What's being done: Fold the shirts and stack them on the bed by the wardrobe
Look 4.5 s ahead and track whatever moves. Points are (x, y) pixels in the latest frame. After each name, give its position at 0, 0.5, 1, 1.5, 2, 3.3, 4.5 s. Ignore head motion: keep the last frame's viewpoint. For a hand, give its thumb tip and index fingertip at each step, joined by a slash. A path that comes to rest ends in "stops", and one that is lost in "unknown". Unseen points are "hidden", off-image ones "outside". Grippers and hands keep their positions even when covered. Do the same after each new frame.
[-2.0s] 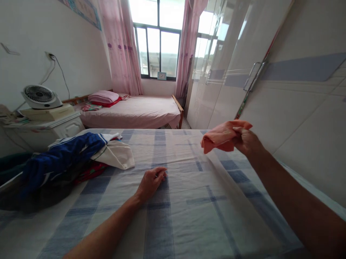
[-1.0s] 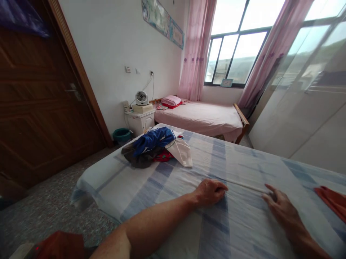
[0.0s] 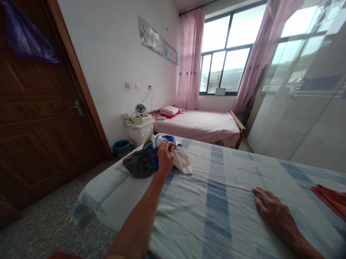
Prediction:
blue and white sports jersey: (161, 150) (229, 197) (226, 197) (225, 182) (230, 184) (212, 198) (213, 209)
left hand: (175, 147)/(176, 147) (220, 186)/(223, 177) (209, 175)/(211, 178) (180, 159)/(179, 154) (190, 166)/(190, 160) (195, 147)/(195, 143) (157, 167)/(159, 163)
right hand: (257, 198)/(252, 191) (259, 197)/(253, 201) (258, 195)/(254, 197) (292, 196)/(285, 200) (276, 197)/(271, 190) (274, 172)/(272, 158) outside

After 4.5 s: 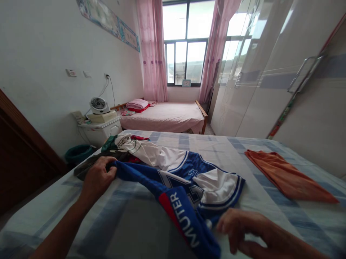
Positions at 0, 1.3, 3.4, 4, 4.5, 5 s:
blue and white sports jersey: (181, 191) (195, 158) (199, 158) (202, 169) stops
left hand: (117, 168)/(119, 164) (156, 130)/(157, 128) (156, 152)/(154, 152) (153, 172)/(154, 164) (151, 174)/(154, 170) (170, 175)/(172, 166)
right hand: (241, 235)/(225, 222) (259, 129)/(258, 128) (257, 169)/(256, 170) (282, 192)/(278, 182) (279, 199)/(276, 191) (231, 180)/(227, 170)

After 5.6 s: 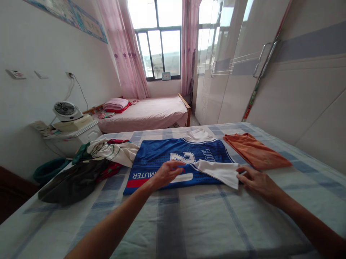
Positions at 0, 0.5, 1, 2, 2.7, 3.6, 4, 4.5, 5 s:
left hand: (183, 169)/(186, 166) (204, 163)/(206, 164) (203, 172)/(202, 177) (217, 180)/(212, 164) (160, 146)/(161, 142) (142, 138)/(145, 137) (136, 162)/(139, 162) (134, 165)/(141, 161) (176, 155)/(179, 154)
right hand: (238, 174)/(236, 173) (230, 166)/(224, 163) (236, 165)/(231, 164) (214, 168)/(209, 159) (207, 147)/(204, 144) (218, 128)/(216, 127) (233, 159)/(232, 158) (232, 161)/(231, 160) (232, 157)/(231, 156)

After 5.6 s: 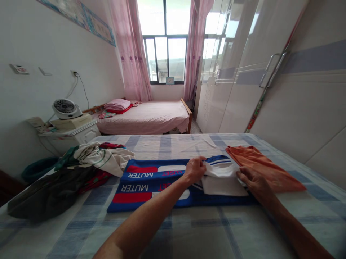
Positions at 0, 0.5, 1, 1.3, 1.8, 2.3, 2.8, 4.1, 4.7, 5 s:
left hand: (202, 167)/(206, 160) (194, 169)/(200, 164) (210, 180)/(211, 173) (212, 186)/(213, 178) stops
right hand: (237, 173)/(235, 173) (229, 162)/(227, 164) (231, 158)/(231, 160) (225, 154)/(228, 160) (231, 152)/(231, 155) (216, 152)/(215, 148) (208, 166)/(204, 164) (211, 164)/(208, 163) stops

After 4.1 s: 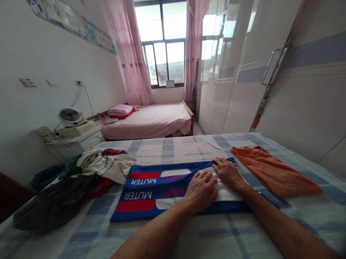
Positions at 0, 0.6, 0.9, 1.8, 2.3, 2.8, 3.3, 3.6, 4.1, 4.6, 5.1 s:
left hand: (218, 191)/(218, 183) (218, 191)/(218, 183) (218, 191)/(218, 183) (218, 191)/(219, 183) (218, 191)/(219, 183) (218, 190)/(219, 182) (218, 190)/(218, 182) (217, 190)/(218, 183) (217, 190)/(218, 183) (217, 190)/(218, 183) (147, 176)/(144, 169)
right hand: (216, 167)/(213, 166) (216, 167)/(213, 167) (216, 168)/(214, 167) (215, 167)/(213, 167) (215, 167)/(212, 166) (215, 167)/(212, 166) (215, 167)/(212, 165) (215, 167)/(212, 166) (215, 166)/(212, 166) (215, 166)/(212, 165) (234, 168)/(232, 162)

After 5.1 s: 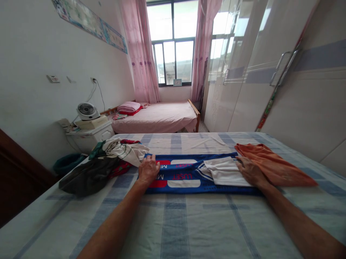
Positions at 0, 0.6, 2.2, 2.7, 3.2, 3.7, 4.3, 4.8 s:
blue and white sports jersey: (199, 173) (196, 175) (219, 171) (224, 174) (224, 174) (224, 174) (224, 174) (219, 173)
left hand: (159, 162)/(157, 157) (147, 163)/(144, 167) (207, 142)/(207, 136) (209, 169)/(211, 162) (209, 175)/(208, 165) (208, 173)/(207, 165) (209, 174)/(204, 163) (198, 166)/(194, 159)
right hand: (237, 161)/(235, 156) (239, 163)/(237, 159) (240, 164)/(236, 159) (242, 163)/(235, 161) (237, 162)/(235, 161) (238, 158)/(235, 155) (203, 169)/(198, 159) (232, 161)/(233, 153)

